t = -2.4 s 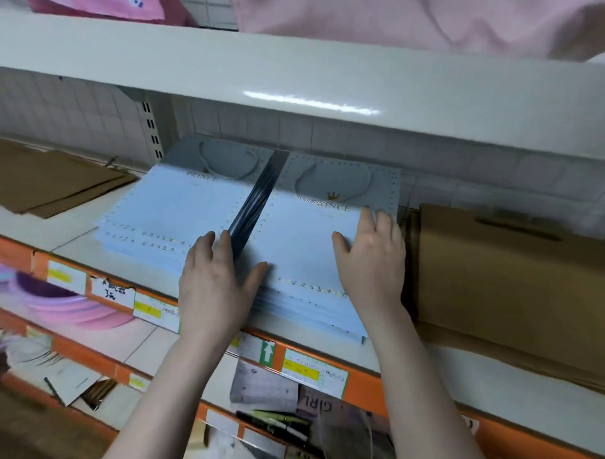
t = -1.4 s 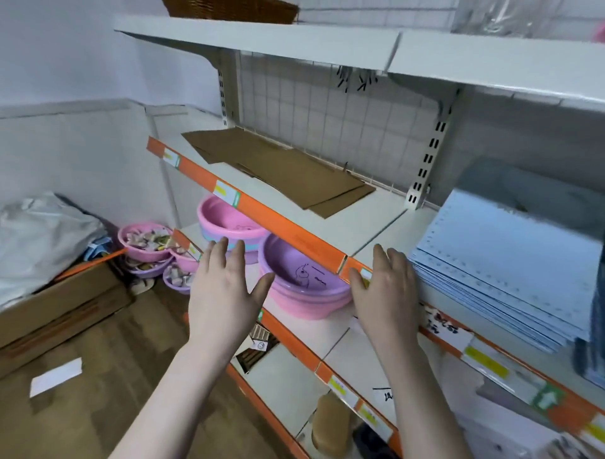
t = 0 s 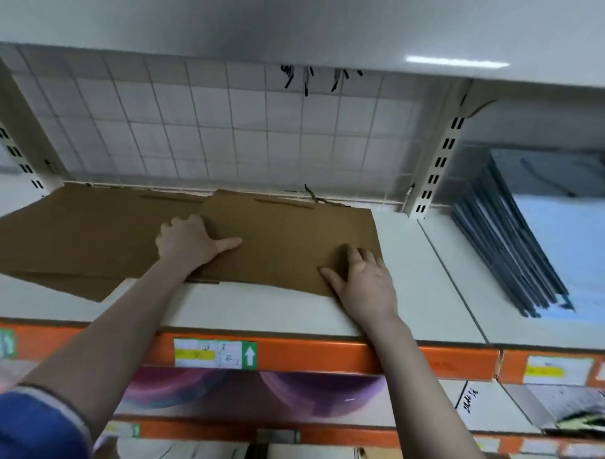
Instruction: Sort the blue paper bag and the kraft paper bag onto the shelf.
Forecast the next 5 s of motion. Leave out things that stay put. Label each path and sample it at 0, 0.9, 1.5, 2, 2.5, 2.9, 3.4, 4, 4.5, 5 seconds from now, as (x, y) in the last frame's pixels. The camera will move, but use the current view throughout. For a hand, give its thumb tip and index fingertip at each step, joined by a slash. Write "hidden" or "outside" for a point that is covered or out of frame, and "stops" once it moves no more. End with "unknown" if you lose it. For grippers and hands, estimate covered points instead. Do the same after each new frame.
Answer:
kraft paper bag: (288, 241) (330, 244) (568, 446) outside outside outside outside outside outside outside
left hand: (241, 237)/(195, 229) (252, 236)/(210, 220) (438, 417)/(374, 374) outside outside outside outside outside outside outside
right hand: (323, 265)/(349, 245) (410, 241)/(435, 220) outside outside outside outside outside outside outside outside

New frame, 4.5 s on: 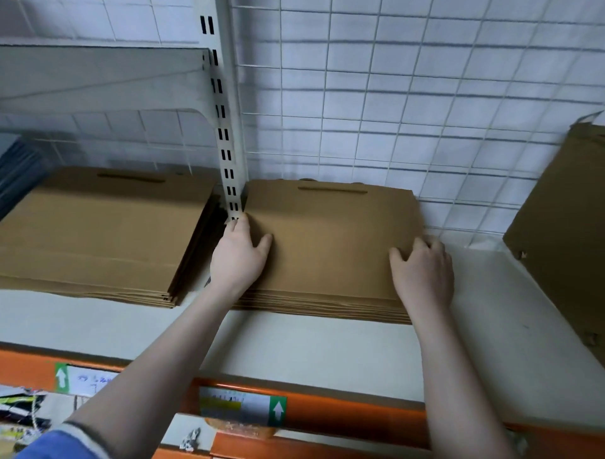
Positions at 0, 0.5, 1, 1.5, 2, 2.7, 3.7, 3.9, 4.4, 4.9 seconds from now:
left hand: (268, 233)/(246, 220) (276, 235)/(249, 214) (129, 293)/(97, 267) outside outside outside outside outside outside outside
right hand: (399, 247)/(413, 248) (382, 244)/(409, 229) (232, 303)/(263, 277) outside outside outside outside outside outside outside

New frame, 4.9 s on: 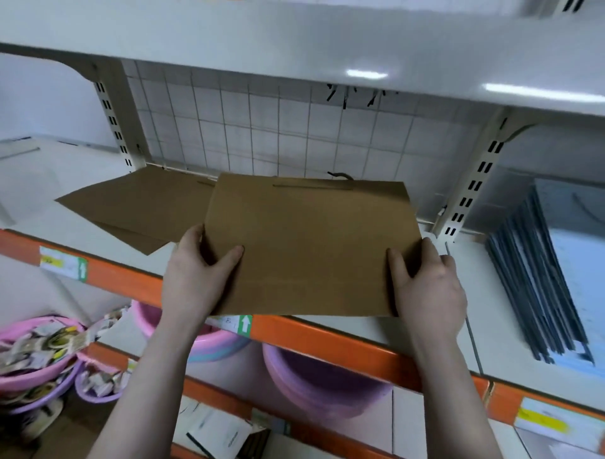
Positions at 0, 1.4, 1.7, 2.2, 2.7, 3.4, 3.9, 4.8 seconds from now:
kraft paper bag: (310, 246) hidden hidden outside outside outside outside outside
left hand: (237, 243)/(204, 221) outside outside outside outside outside outside outside

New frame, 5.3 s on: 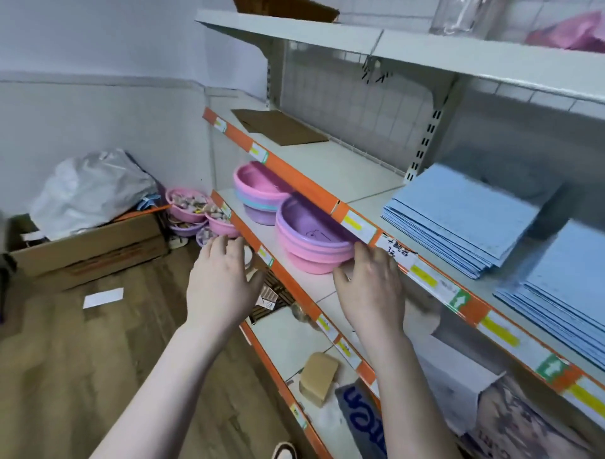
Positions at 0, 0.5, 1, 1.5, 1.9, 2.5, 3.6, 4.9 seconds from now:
kraft paper bag: (288, 130) (288, 130) (288, 130) (282, 132) (287, 139) (289, 139) (415, 244) outside
left hand: (258, 271)/(239, 242) (231, 164)/(220, 146) (243, 133)/(239, 120) (256, 116)/(254, 114) (265, 119)/(259, 117) (256, 104)/(255, 99) (359, 172)/(356, 156) outside
right hand: (341, 264)/(357, 243) (285, 163)/(298, 157) (283, 147)/(296, 143) (274, 134)/(289, 139) (280, 135)/(295, 139) (294, 136)/(306, 145) (421, 266)/(457, 298) unknown

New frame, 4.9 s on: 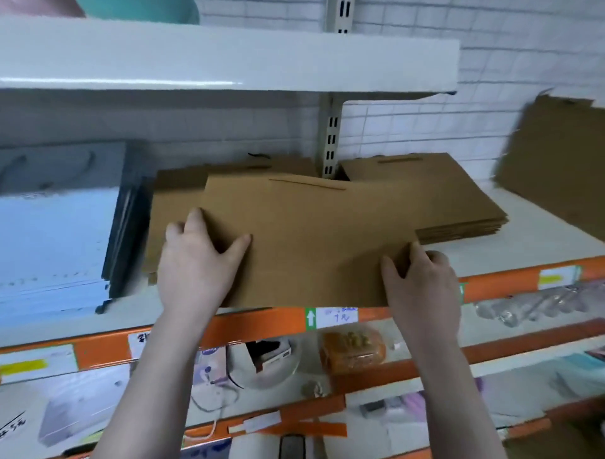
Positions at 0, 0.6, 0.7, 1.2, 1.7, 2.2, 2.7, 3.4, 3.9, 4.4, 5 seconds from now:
kraft paper bag: (310, 242) (370, 204) (381, 203) (387, 188) (378, 211) (369, 210) (362, 200) (362, 200) hidden hidden hidden
left hand: (248, 231)/(201, 212) (359, 191)/(313, 168) (380, 188)/(335, 168) (407, 179)/(374, 169) (391, 196)/(360, 191) (391, 194)/(360, 189) (397, 228)/(371, 214) outside unknown
right hand: (389, 252)/(404, 252) (460, 194)/(476, 184) (471, 190)/(484, 179) (485, 172)/(487, 165) (469, 192)/(472, 186) (470, 193)/(474, 186) (449, 220)/(452, 204) (307, 361)/(300, 322) outside outside outside

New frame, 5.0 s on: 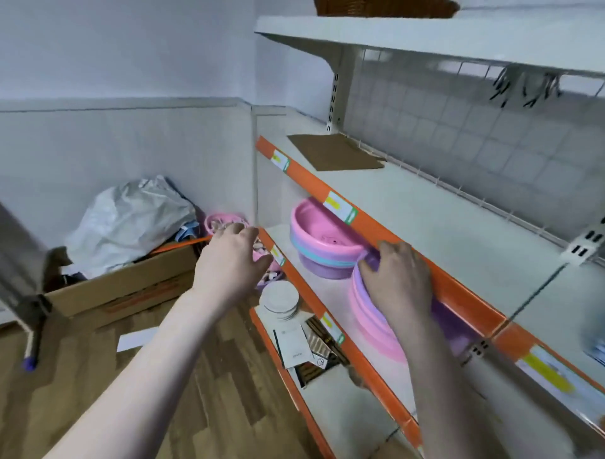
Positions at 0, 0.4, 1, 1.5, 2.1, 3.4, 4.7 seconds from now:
kraft paper bag: (334, 152) (334, 152) (330, 155) (337, 159) (340, 161) (322, 199) hidden
left hand: (269, 255)/(255, 234) (272, 171)/(266, 156) (303, 143)/(297, 137) (307, 144)/(297, 142) (305, 142)/(295, 139) (265, 180)/(258, 178) unknown
right hand: (365, 258)/(381, 253) (344, 187)/(358, 183) (343, 163)/(362, 162) (351, 164)/(368, 164) (368, 164)/(385, 165) (371, 202)/(392, 211) unknown

